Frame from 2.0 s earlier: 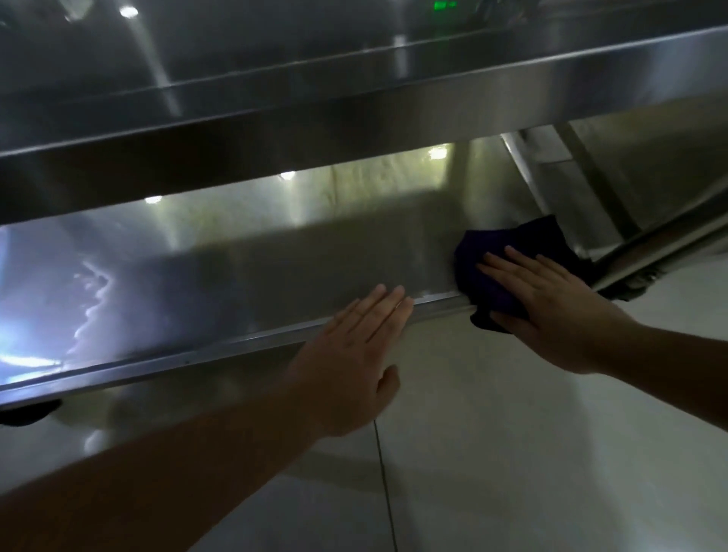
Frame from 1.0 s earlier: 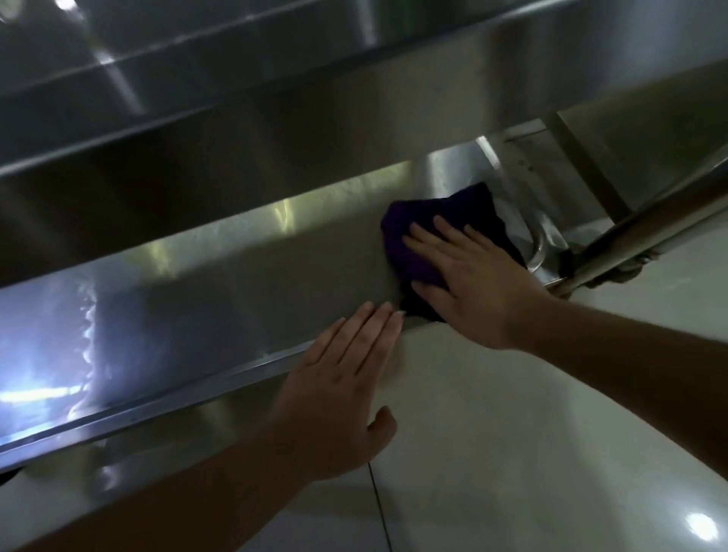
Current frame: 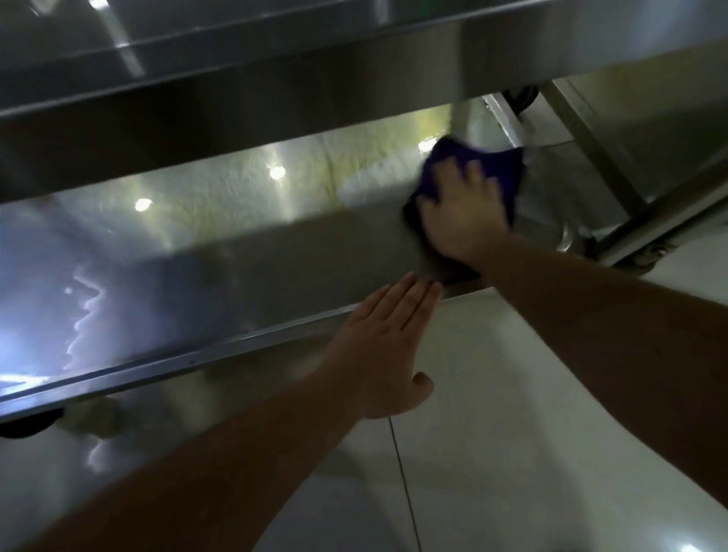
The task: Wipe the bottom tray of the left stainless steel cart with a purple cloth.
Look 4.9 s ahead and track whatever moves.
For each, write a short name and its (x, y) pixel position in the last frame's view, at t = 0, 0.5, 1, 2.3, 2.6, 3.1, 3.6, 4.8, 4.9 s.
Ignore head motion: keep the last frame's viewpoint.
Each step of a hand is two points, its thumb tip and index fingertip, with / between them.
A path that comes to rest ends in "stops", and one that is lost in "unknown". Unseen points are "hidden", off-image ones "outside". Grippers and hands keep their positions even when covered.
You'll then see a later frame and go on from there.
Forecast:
purple cloth: (464, 199) (517, 201) (452, 195) (240, 231) (307, 208) (178, 267) (207, 280) (529, 215) (514, 234)
left hand: (429, 373)/(434, 281) (325, 330)/(327, 282) (99, 341)/(66, 319) (82, 342)/(53, 315) (77, 341)/(49, 313) (47, 357)/(37, 314) (70, 345)/(54, 309) (337, 296)/(312, 253) (338, 294)/(313, 253)
right hand: (425, 197)/(441, 165) (479, 199)/(497, 168) (414, 196)/(435, 168) (208, 251)/(213, 217) (256, 204)/(294, 182) (155, 297)/(145, 263) (169, 319)/(176, 269) (486, 221)/(499, 185) (472, 265)/(483, 219)

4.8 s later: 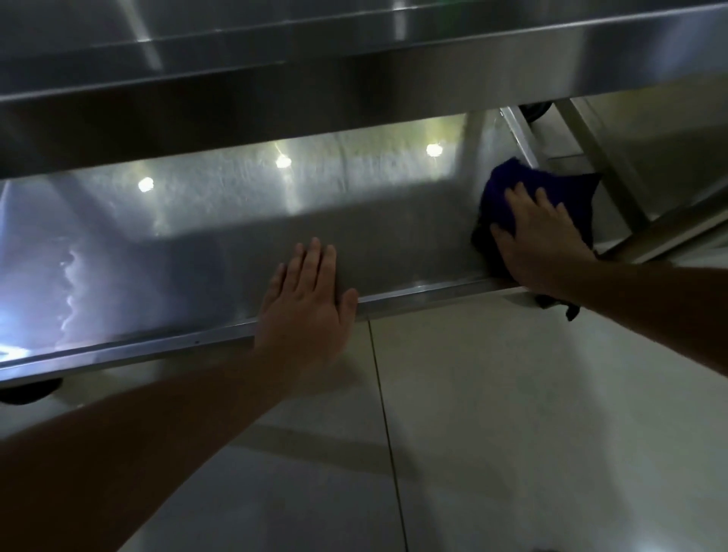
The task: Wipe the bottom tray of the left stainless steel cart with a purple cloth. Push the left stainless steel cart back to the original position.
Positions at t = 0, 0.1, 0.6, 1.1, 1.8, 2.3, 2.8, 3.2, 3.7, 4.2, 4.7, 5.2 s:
purple cloth: (537, 222) (522, 239) (402, 294) (464, 513) hidden hidden hidden hidden hidden hidden hidden hidden
left hand: (348, 286)/(325, 243) (348, 284)/(326, 243) (328, 305)/(317, 268) outside/(201, 495) unknown
right hand: (496, 225)/(510, 191) (479, 266)/(493, 222) (400, 325)/(380, 300) (480, 539)/(487, 519) unknown

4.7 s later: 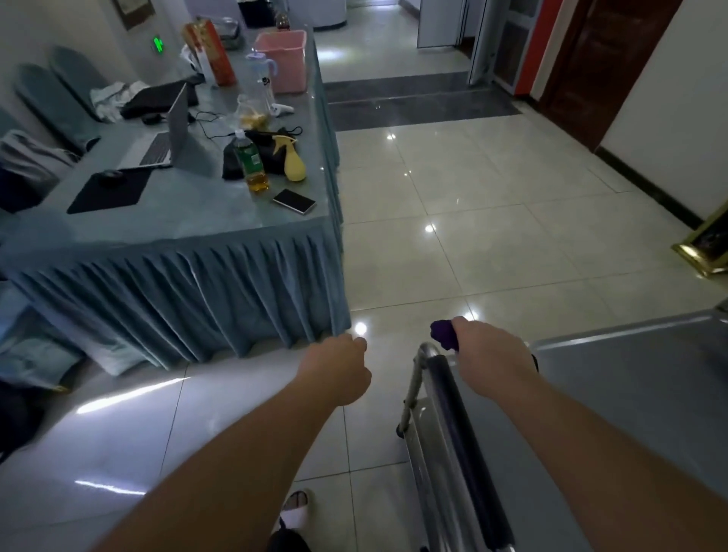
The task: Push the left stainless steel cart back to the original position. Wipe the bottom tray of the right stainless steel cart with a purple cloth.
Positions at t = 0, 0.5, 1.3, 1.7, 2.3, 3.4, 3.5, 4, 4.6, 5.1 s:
purple cloth: (447, 335) (321, 271) (445, 187) (517, 196) (644, 239) (619, 271) (602, 275) (562, 300) (546, 366) (576, 405)
left hand: (362, 364)/(363, 346) (273, 277)/(275, 277) (410, 179)/(413, 178) (475, 169)/(480, 172) (613, 197)/(623, 203) (660, 258)/(661, 271) (648, 261)/(648, 274) (585, 278)/(587, 290) (563, 355)/(567, 365) (566, 386)/(571, 392)
right hand: (468, 345)/(460, 339) (340, 276)/(332, 268) (455, 194)/(450, 192) (520, 201)/(518, 200) (637, 243)/(645, 244) (606, 265)/(613, 269) (589, 268)/(597, 275) (549, 295)/(557, 305) (536, 361)/(545, 370) (571, 402)/(582, 406)

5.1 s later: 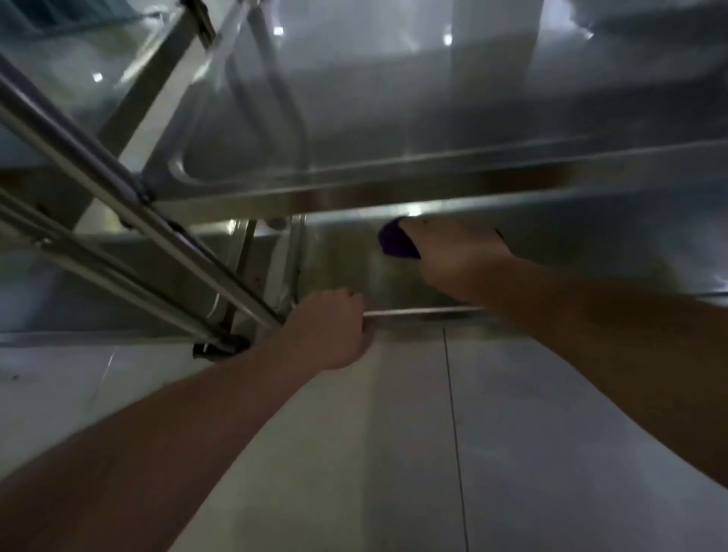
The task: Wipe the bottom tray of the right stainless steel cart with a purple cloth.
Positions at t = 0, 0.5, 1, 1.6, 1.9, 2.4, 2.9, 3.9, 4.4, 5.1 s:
purple cloth: (403, 238) (304, 224) (317, 285) (323, 257) (359, 255) (307, 280) (310, 212) (350, 290) (298, 262) (410, 295)
left hand: (369, 322)/(358, 313) (295, 348)/(296, 353) (262, 269)/(263, 277) (261, 280)/(255, 292) (262, 280)/(257, 291) (265, 279)/(257, 289) (264, 282)/(256, 295) (259, 279)/(256, 293) (258, 279)/(257, 295) (315, 359)/(289, 354)
right hand: (409, 248)/(389, 234) (317, 240)/(309, 209) (282, 295)/(277, 273) (296, 263)/(300, 238) (348, 273)/(337, 252) (293, 298)/(276, 280) (280, 224)/(279, 207) (346, 310)/(330, 299) (268, 279)/(272, 249) (401, 330)/(380, 291)

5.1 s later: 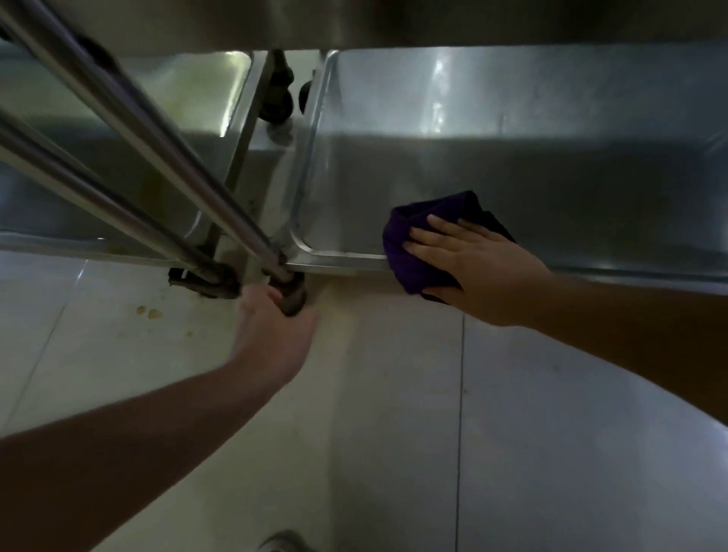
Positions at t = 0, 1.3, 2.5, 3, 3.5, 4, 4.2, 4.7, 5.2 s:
purple cloth: (441, 242) outside outside outside (694, 178) outside outside outside (510, 187)
left hand: (313, 308)/(282, 297) (718, 339)/outside (692, 349)/outside (679, 357)/outside (687, 358)/outside (639, 317)/(656, 245) (510, 315)/(495, 231) (474, 324)/(482, 241) (484, 331)/(489, 238)
right hand: (424, 285)/(403, 234) outside outside outside (668, 181)/(660, 145) outside (706, 210)/(725, 176) outside (492, 209)/(479, 172)

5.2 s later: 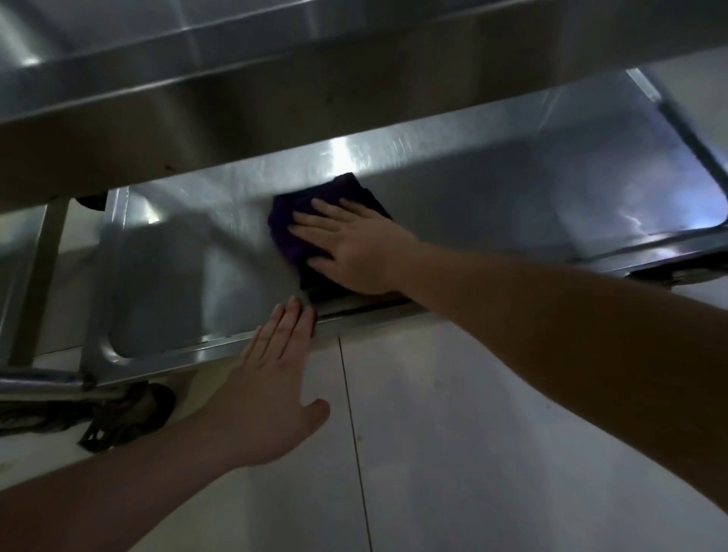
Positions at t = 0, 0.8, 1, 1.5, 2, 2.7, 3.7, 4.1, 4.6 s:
purple cloth: (325, 231) (401, 250) (521, 194) (279, 257) (366, 163) (256, 314) outside hidden hidden
left hand: (332, 387)/(303, 295) (292, 349)/(263, 287) (191, 309)/(159, 278) (189, 311)/(163, 278) (179, 312)/(159, 278) (177, 306)/(152, 279) outside unknown
right hand: (310, 259)/(295, 223) (379, 274)/(365, 229) (487, 194)/(495, 162) (258, 283)/(244, 245) (326, 167)/(343, 142) (259, 359)/(212, 326) outside unknown

